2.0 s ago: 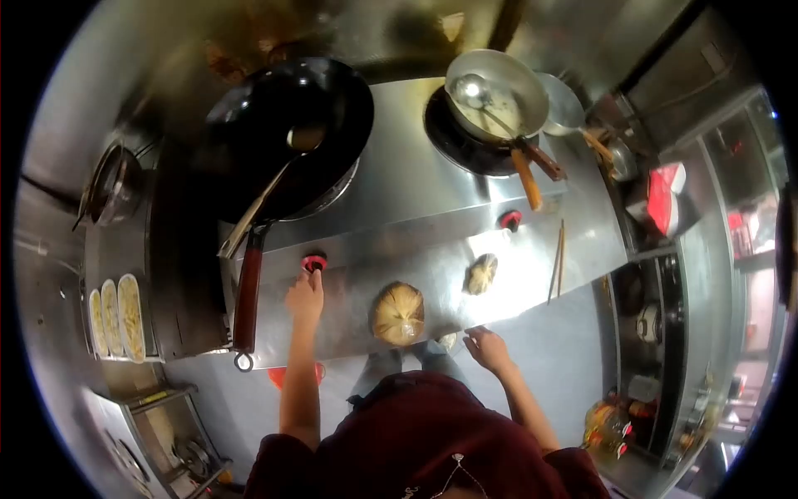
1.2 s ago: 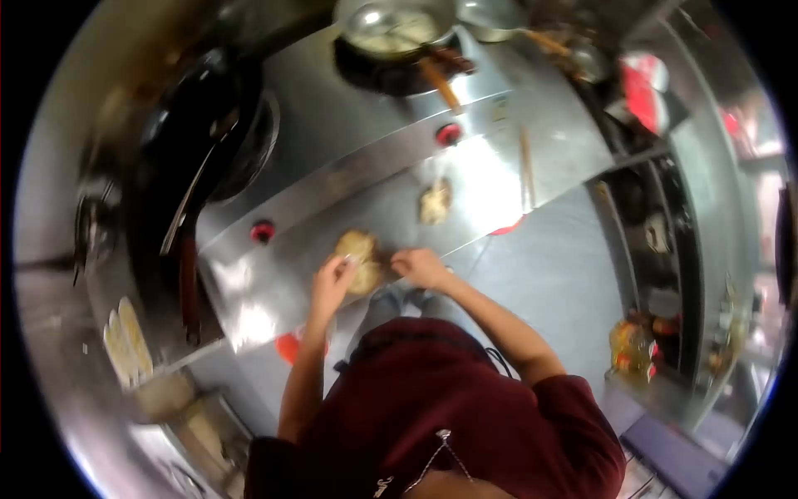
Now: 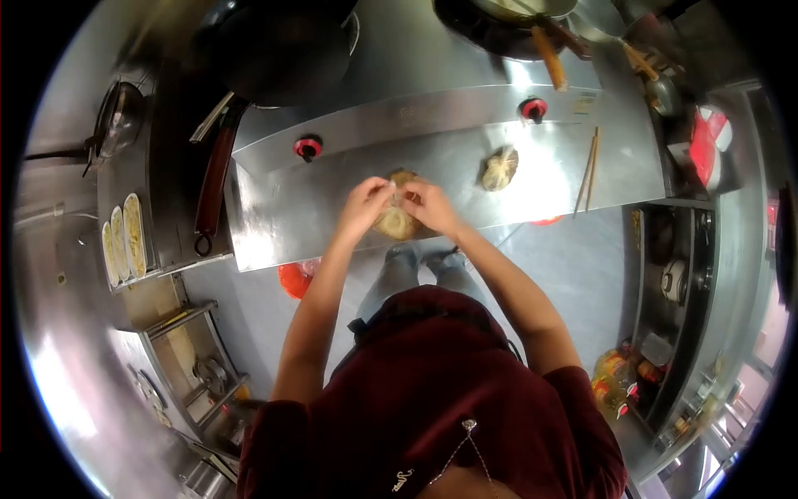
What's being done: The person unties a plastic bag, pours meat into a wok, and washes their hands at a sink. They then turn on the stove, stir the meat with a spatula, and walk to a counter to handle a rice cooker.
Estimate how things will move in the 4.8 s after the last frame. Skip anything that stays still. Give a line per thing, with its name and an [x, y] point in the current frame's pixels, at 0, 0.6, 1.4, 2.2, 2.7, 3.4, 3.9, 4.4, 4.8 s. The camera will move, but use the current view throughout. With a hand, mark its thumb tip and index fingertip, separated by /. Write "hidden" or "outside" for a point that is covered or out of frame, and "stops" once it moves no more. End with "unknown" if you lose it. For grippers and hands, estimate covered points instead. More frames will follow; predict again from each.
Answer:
large clear plastic bag: [398, 208] [403, 197] [442, 175] [491, 178] [450, 186] [422, 163] [439, 173] [407, 142] outside
left hand: [391, 187]/[391, 191] [402, 225]/[396, 207] [440, 192]/[425, 186] [502, 194]/[492, 182] [447, 196]/[440, 185] [439, 175]/[436, 173] [433, 175]/[427, 180] [388, 140]/[386, 143] outside
right hand: [405, 201]/[403, 196] [408, 232]/[405, 227] [488, 175]/[470, 173] [542, 182]/[529, 186] [489, 195]/[498, 179] [447, 178]/[457, 168] [418, 241]/[428, 231] [389, 258]/[399, 226] [228, 109]/[254, 59]

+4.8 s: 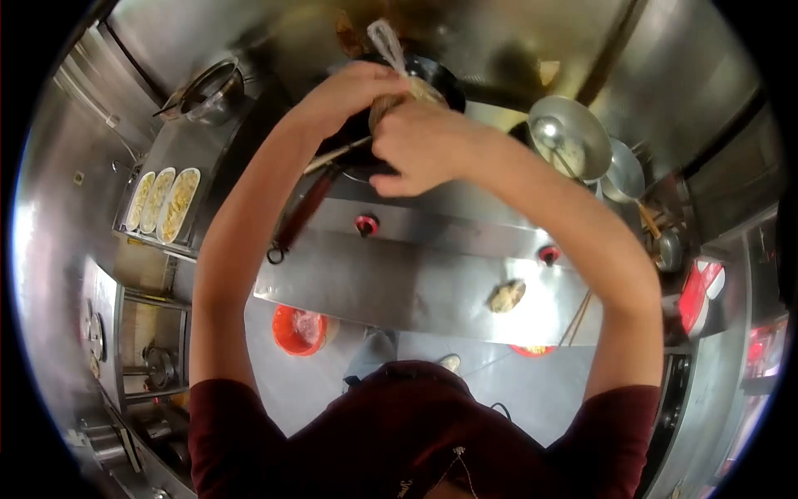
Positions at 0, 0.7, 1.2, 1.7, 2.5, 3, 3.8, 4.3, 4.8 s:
large clear plastic bag: [407, 102] [326, 71] [336, 61] [345, 75] [349, 85] [353, 90] [366, 79] [371, 73] [356, 66]
left hand: [409, 84]/[410, 94] [342, 48]/[346, 56] [347, 42]/[348, 51] [361, 59]/[364, 67] [347, 73]/[348, 72] [348, 71]/[351, 68] [353, 68]/[354, 62] [343, 65]/[339, 68] [354, 42]/[351, 48]
right hand: [383, 181]/[408, 158] [335, 105]/[349, 90] [341, 100]/[354, 90] [352, 100]/[369, 90] [359, 107]/[373, 104] [358, 74]/[366, 76] [374, 65]/[376, 71] [390, 57]/[392, 65] [368, 57]/[380, 55]

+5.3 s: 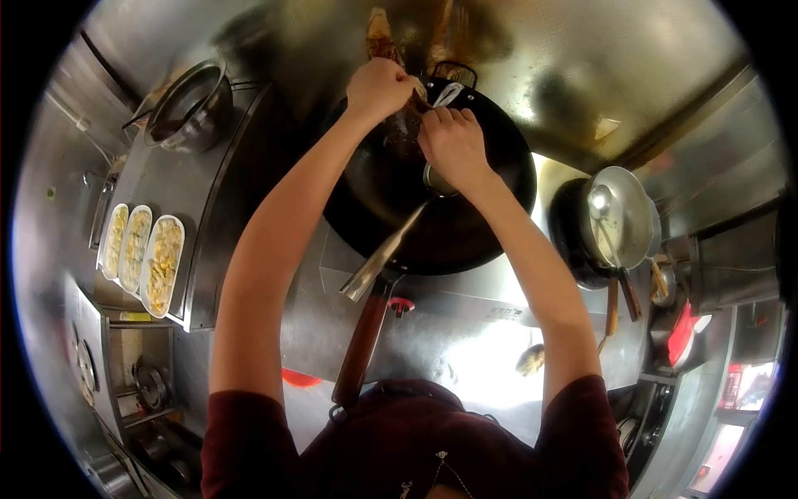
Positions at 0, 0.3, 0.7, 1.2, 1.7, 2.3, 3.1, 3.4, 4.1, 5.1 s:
large clear plastic bag: [408, 122] [412, 123] [429, 116] [426, 113] [432, 124] [452, 118] [444, 142] [441, 140] [437, 103] [425, 92]
chunk of braised meat: hidden hidden hidden hidden hidden [456, 122] [423, 163] [418, 164] [402, 181] [402, 181]
left hand: [410, 80]/[402, 91] [412, 83]/[403, 100] [424, 76]/[421, 85] [423, 89]/[418, 93] [425, 102]/[424, 106] [466, 77]/[460, 88] [434, 132]/[437, 138] [431, 139]/[430, 140] [424, 101]/[424, 90] [397, 109]/[404, 96]
right hand: [428, 130]/[433, 129] [430, 144]/[431, 144] [453, 127]/[456, 124] [419, 124]/[432, 124] [438, 155]/[435, 153] [491, 138]/[477, 141] [475, 107]/[470, 105] [462, 94]/[456, 94] [461, 62]/[454, 61] [449, 81]/[448, 83]

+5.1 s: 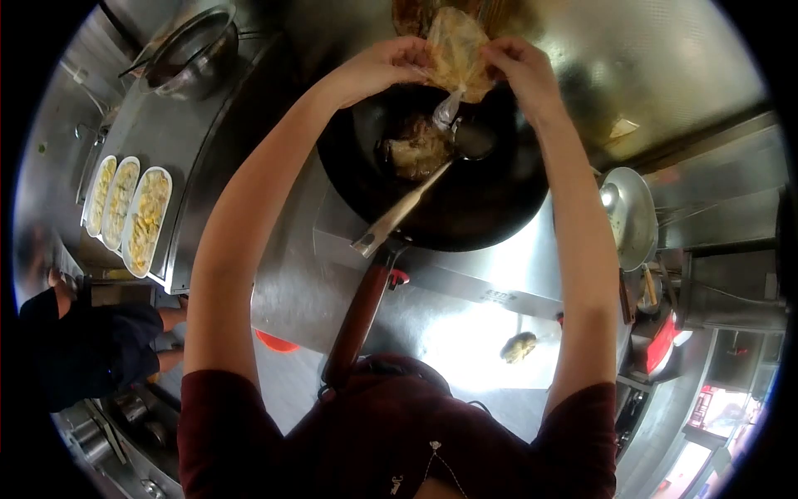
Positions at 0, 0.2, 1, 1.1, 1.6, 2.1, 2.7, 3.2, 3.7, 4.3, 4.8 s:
large clear plastic bag: [458, 56] [448, 62] [442, 55] [442, 54] [440, 52] [438, 47] [435, 36] [446, 41] [455, 43] [474, 47] [472, 51]
left hand: [425, 68]/[434, 57] [431, 62]/[431, 61] [432, 32]/[434, 38] [435, 32]/[435, 38] [428, 25]/[432, 34] [427, 16]/[433, 24] [426, 5]/[434, 13] [434, 12]/[438, 20] [451, 24]/[449, 27] [441, 57]/[444, 44] [437, 68]/[434, 65]
right hand: [486, 49]/[483, 51] [475, 54]/[473, 53] [470, 64]/[464, 71] [466, 63]/[463, 72] [462, 64]/[464, 70] [456, 67]/[461, 68] [452, 73]/[453, 76] [459, 79]/[464, 75] [462, 57]/[459, 61] [477, 54]/[473, 58] [478, 55]/[473, 58]

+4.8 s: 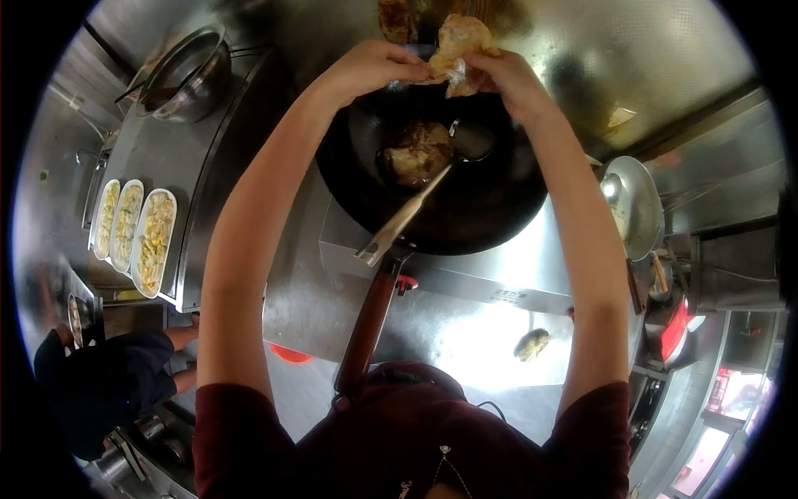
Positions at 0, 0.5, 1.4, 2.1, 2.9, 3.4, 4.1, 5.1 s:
large clear plastic bag: [460, 52] [452, 61] [441, 58] [442, 43] [430, 37] [439, 49] [436, 52] [430, 66]
left hand: [427, 73]/[424, 70] [430, 87]/[426, 73] [431, 92]/[423, 74] [424, 96]/[410, 82] [416, 89]/[407, 78] [432, 96]/[418, 82] [438, 100]/[419, 100] [423, 111]/[409, 115]
right hand: [466, 56]/[462, 59] [459, 56]/[454, 63] [451, 54]/[444, 62] [459, 48]/[449, 52] [417, 67]/[415, 57] [430, 77]/[431, 76] [433, 77]/[433, 74] [428, 84]/[435, 84]

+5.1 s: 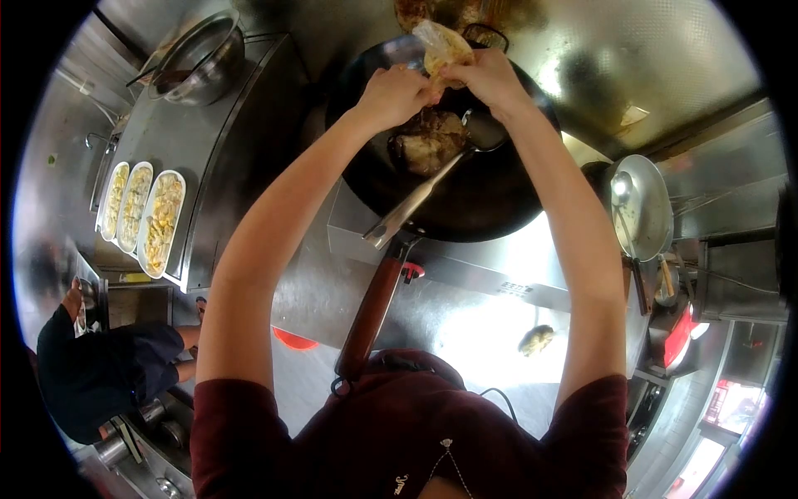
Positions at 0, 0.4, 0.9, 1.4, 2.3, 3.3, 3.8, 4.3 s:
large clear plastic bag: [444, 54] [448, 53] [454, 49] [460, 53] [461, 57] [465, 52] [472, 60] [436, 76]
left hand: [436, 98]/[422, 102] [435, 100]/[418, 99] [446, 84]/[443, 89] [450, 99]/[447, 96] [438, 105]/[435, 99] [448, 101]/[446, 110] [429, 113]/[422, 104] [441, 88]/[439, 83]
right hand: [442, 71]/[449, 72] [446, 71]/[453, 74] [450, 70]/[453, 70] [457, 70]/[457, 68] [462, 69]/[461, 74] [463, 60]/[464, 65] [470, 65]/[471, 69] [446, 109]/[440, 106]

